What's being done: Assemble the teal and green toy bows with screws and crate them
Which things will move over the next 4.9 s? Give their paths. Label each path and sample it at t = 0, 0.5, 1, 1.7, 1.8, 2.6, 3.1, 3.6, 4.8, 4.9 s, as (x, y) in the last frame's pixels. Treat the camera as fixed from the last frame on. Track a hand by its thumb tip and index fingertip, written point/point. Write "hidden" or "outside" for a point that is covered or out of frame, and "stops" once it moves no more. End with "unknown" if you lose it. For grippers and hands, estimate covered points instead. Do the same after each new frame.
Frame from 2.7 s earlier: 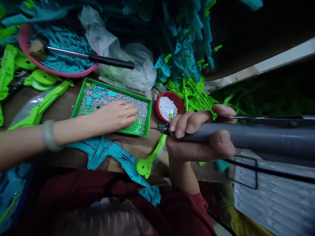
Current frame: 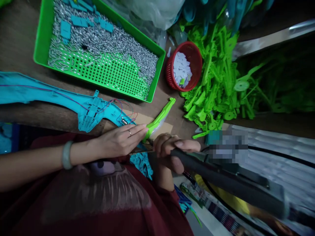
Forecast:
teal bow half with wiring: (93, 109) (97, 112) (99, 115) (98, 112) (98, 111) (95, 106) (89, 115) (93, 113) (94, 113) (98, 114)
green bow limb with clear blade: (159, 121) (163, 125) (169, 120) stops
left hand: (137, 141)/(148, 135) (135, 142)/(144, 134) (111, 106)/(111, 118) (101, 99)/(105, 104) (101, 102)/(104, 104) (99, 138)/(92, 137) (98, 122)/(97, 120) (96, 116)/(112, 108) (99, 119)/(107, 119) (99, 114)/(108, 113)

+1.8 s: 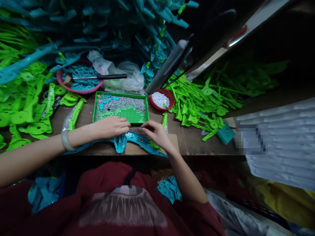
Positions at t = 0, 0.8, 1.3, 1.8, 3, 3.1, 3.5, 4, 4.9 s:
left hand: (123, 131)/(124, 132) (127, 148)/(123, 149) (125, 139)/(124, 139) (123, 137)/(130, 130) (125, 138)/(128, 137) (124, 136)/(128, 134) (122, 132)/(132, 128) (120, 136)/(121, 137) (128, 134)/(129, 134)
right hand: (142, 128)/(142, 130) (127, 129)/(127, 132) (124, 138)/(123, 139) (128, 138)/(124, 135) (129, 136)/(126, 135) (132, 132)/(126, 135) (127, 153)/(127, 155) (134, 144)/(129, 142) (130, 150)/(129, 149)

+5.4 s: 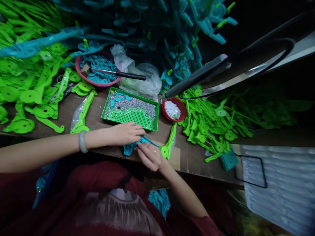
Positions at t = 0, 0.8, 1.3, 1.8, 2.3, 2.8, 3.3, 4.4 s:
teal bow half with wiring: (130, 144) (130, 137) (128, 138) stops
left hand: (136, 140)/(136, 139) (132, 146)/(136, 143) (132, 154)/(134, 146) (128, 154)/(132, 148) (129, 153)/(130, 151) (130, 153)/(130, 151) (130, 152)/(134, 145) (130, 149)/(135, 142)
right hand: (139, 153)/(136, 153) (144, 134)/(140, 136) (139, 137)/(136, 140) (141, 141)/(135, 142) (139, 142)/(137, 144) (136, 138)/(133, 139) (136, 138)/(133, 137) (140, 147)/(140, 143)

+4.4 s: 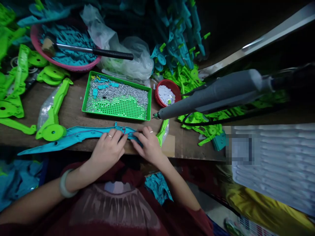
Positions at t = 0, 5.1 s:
teal bow half with wiring: (117, 132) (112, 157)

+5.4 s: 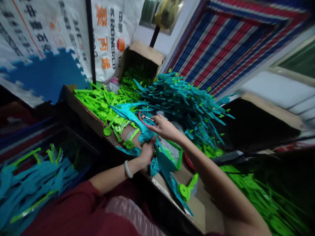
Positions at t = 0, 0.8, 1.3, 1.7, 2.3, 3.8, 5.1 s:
teal bow cover half: (153, 139) (155, 159) (155, 163) (155, 163) (156, 161) (152, 157) (156, 162)
right hand: (148, 126)/(149, 120) (153, 154)/(150, 147) (152, 157)/(149, 150) (152, 159)/(149, 151) (154, 157)/(151, 148) (152, 160)/(146, 146) (209, 183)/(206, 182)

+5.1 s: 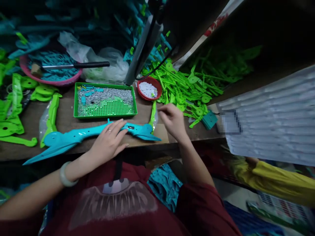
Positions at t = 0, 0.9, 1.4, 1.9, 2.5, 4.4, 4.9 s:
grey electric screwdriver: (144, 49) (162, 66) (172, 59) (153, 51) (173, 60) hidden hidden
left hand: (126, 143)/(128, 131) (128, 131)/(130, 130) (123, 141)/(124, 127) (108, 118)/(113, 112) (122, 109)/(128, 108) unknown
right hand: (162, 114)/(159, 115) (134, 94)/(139, 75) (137, 77)/(143, 69) (121, 67)/(125, 57) (142, 71)/(149, 64) unknown

